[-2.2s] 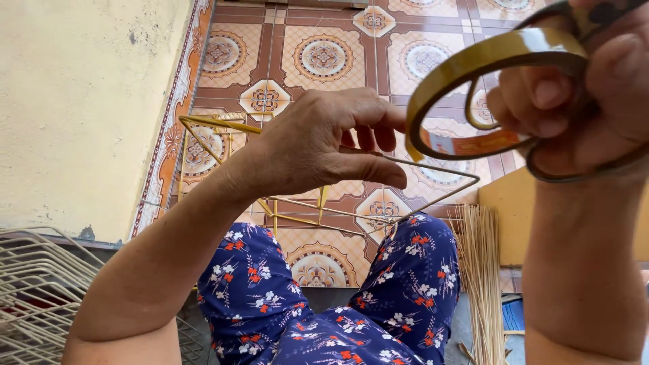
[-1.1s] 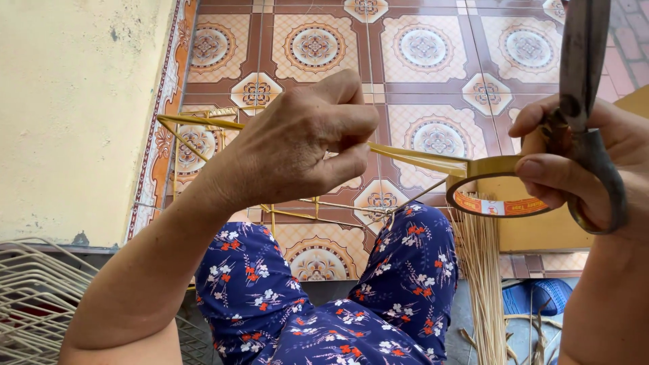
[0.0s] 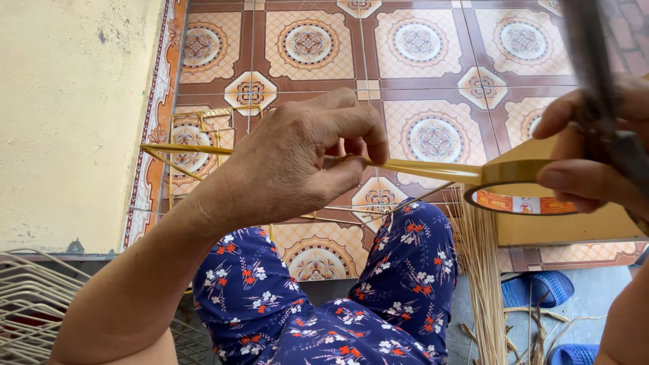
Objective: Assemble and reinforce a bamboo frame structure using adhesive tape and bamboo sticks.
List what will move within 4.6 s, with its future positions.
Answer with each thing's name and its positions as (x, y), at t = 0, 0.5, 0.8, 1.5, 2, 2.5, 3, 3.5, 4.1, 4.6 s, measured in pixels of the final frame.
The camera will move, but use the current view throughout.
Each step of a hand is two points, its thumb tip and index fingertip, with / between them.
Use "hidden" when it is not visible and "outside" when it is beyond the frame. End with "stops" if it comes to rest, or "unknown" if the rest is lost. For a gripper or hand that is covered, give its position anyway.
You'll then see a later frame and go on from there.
roll of yellow-brown tape: (525, 188) (510, 187) (488, 195) (478, 187) (466, 171) (458, 143) (368, 132) (307, 174) (297, 210) (363, 209)
large dark metal scissors: (603, 122) (563, 129) (549, 136) (539, 133) (523, 120) (551, 86) (436, 90) (317, 147) (302, 178) (390, 165)
rectangular frame with yellow-taped rods: (309, 193) (312, 191) (311, 187) (306, 177) (296, 154) (279, 165) (285, 173) (286, 189) (310, 221) (328, 230)
left hand: (361, 163)/(371, 159) (358, 167)/(366, 164) (362, 163)/(366, 160) (373, 156)/(374, 147) (399, 142)/(427, 111) (429, 101)/(397, 119) (161, 113)/(175, 138) (171, 186)/(179, 194) (206, 212)/(211, 215) (210, 222)/(213, 224)
right hand: (548, 173)/(558, 138) (519, 179)/(528, 143) (505, 182)/(507, 146) (499, 170)/(499, 137) (487, 153)/(486, 124) (528, 130)/(490, 106) (408, 131)/(401, 104) (314, 175)/(308, 151) (297, 203)/(295, 184) (379, 196)/(373, 174)

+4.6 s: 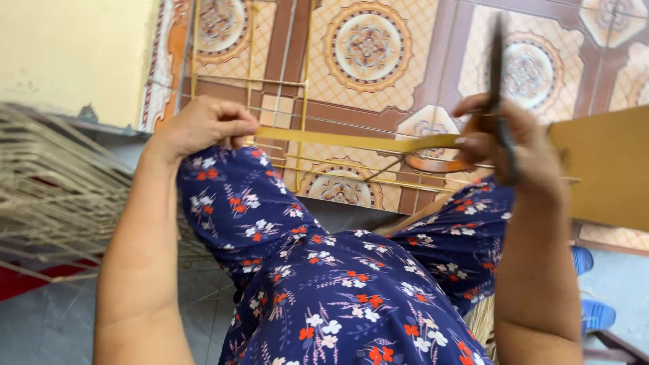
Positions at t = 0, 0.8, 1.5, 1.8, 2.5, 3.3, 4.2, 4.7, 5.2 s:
roll of yellow-brown tape: (439, 154) (534, 158) (554, 170) (593, 160) (621, 180) (583, 193) (546, 204) (578, 190) outside
large dark metal scissors: (497, 106) (602, 138) (631, 137) outside (648, 144) (612, 154) (582, 177) (634, 176) outside
rectangular frame with yellow-taped rods: (380, 167) (388, 156) (390, 157) (383, 155) (384, 157) (382, 155) (379, 160) (348, 138) (478, 97)
left hand: (253, 126)/(255, 130) (279, 119)/(280, 112) (378, 135)/(375, 139) (367, 135)/(366, 137) (371, 135)/(370, 137) (362, 136)/(357, 134) (412, 162)/(397, 155) (580, 176)/(558, 182) (609, 33)/(648, 39)
right hand: (467, 142)/(466, 114) (553, 153)/(581, 139) (591, 156)/(601, 135) (643, 144)/outside (637, 177)/(648, 167) (576, 180)/(606, 167) (552, 187)/(558, 171) (595, 180)/(605, 152) outside

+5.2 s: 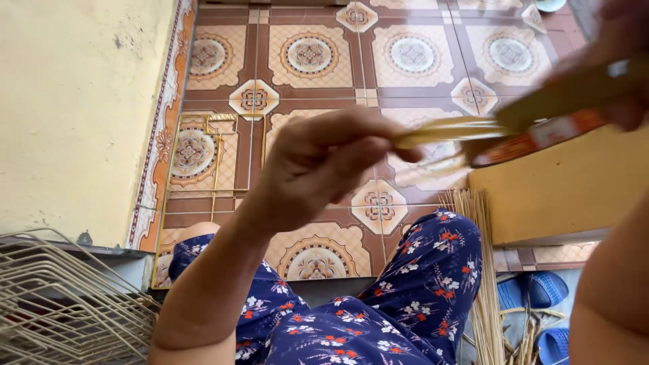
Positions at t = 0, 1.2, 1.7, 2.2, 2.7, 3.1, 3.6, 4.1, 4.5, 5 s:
roll of yellow-brown tape: (553, 114) (457, 178) (523, 190) (562, 197) (546, 194) (531, 186) (519, 201) (546, 170) (544, 125) (538, 121)
large dark metal scissors: (631, 46) (544, 88) (561, 108) (573, 122) (584, 134) (551, 119) (548, 144) (622, 120) (630, 116) (642, 79)
rectangular frame with yellow-taped rods: (324, 188) (305, 219) (312, 220) (330, 222) (343, 218) (343, 214) (334, 212) (330, 213) (334, 204) (332, 202)
left hand: (371, 146)/(396, 143) (249, 184)/(270, 189) (282, 190)/(281, 199) (280, 202)/(274, 218) (266, 199)/(266, 210) (265, 193)/(268, 200) (370, 199)/(355, 195) (381, 195)/(372, 198) (395, 185)/(442, 136) (491, 146)/(513, 127)
right hand: (573, 61)/(556, 8) (509, 143)/(487, 112) unknown

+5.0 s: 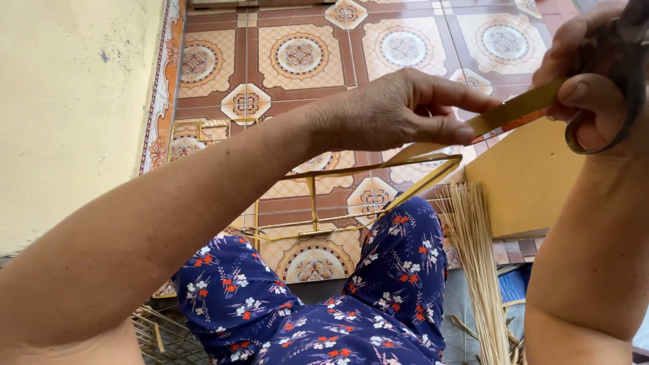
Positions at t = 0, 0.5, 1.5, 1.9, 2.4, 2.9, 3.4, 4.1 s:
roll of yellow-brown tape: (517, 109) (515, 71) (547, 88) (505, 21) (415, 2) (320, 55) (252, 92) (331, 188)
large dark metal scissors: (619, 61) (560, 110) (477, 181) (514, 183) (388, 168) (401, 167) (479, 127) (431, 169)
rectangular frame with yellow-taped rods: (312, 198) (312, 198) (312, 198) (312, 198) (312, 201) (319, 170) (372, 103) (339, 122)
left hand: (469, 136)/(492, 116) (469, 122)/(484, 110) (491, 144)/(506, 124) (484, 59)/(490, 42) (433, 8)/(430, 9) (334, 7)/(336, 11) (256, 148)/(248, 132) (327, 224)/(332, 203)

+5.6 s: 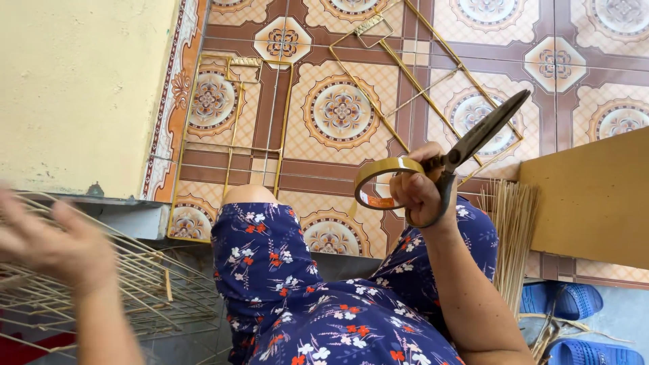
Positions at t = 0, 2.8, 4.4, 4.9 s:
roll of yellow-brown tape: (389, 184) (425, 169) (506, 177) (467, 168)
large dark metal scissors: (453, 158) (477, 146) (584, 173) (525, 144)
bare rectangular frame with wrapped handle: hidden (316, 141) (371, 100) (362, 101)
stack of bare rectangular frames: (107, 269) (82, 241) (132, 94) (244, 105)
left hand: (60, 202)/(1, 189) (59, 200)/(24, 174) (6, 19)/(5, 19) (165, 148)/(169, 153)
right hand: (417, 176)/(414, 161) (432, 158)/(449, 148) (527, 161)/(547, 162) (477, 150)/(495, 150)

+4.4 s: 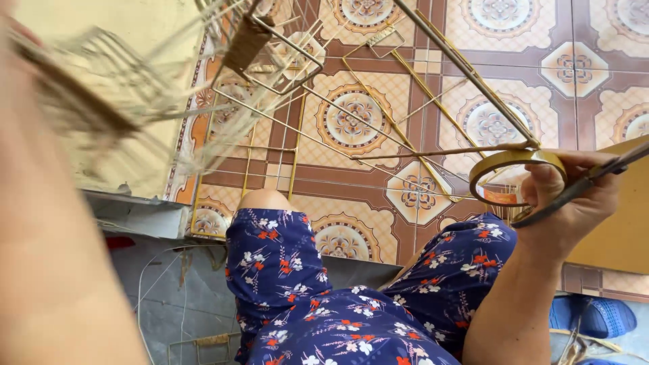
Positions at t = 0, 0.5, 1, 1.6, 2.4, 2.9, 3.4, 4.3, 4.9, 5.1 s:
roll of yellow-brown tape: (517, 178) (478, 169) (469, 166) (478, 120) (460, 107) (456, 106) (318, 118) (313, 156) (326, 187) (326, 186)
large dark metal scissors: (598, 174) (537, 145) (520, 135) (539, 66) (504, 71) (521, 111) (375, 107) (377, 132) (348, 149) (352, 149)
bare rectangular frame with wrapped handle: (380, 101) (372, 102) (369, 122) (364, 101) (388, 158) (379, 149) (365, 154) (370, 157) (374, 163) (375, 160)
stack of bare rectangular frames: (152, 96) (258, 108) (270, 118) stops
left hand: (41, 27)/(41, 28) (182, 149)/(185, 154) (206, 154)/(195, 155) (280, 73)/(269, 67) (260, 107)/(267, 123) (255, 139)/(254, 127) (279, 162)/(290, 153) (262, 164)/(267, 163) (250, 163)/(250, 164) (243, 154)/(244, 157)
right hand: (539, 161)/(560, 163) (487, 151)/(506, 151) (477, 146)/(495, 140) (494, 89)/(506, 90) (468, 72)/(484, 70) (488, 99)/(484, 103) (353, 110)/(345, 123) (338, 154)/(349, 139) (329, 174)/(342, 164) (333, 175)/(346, 165)

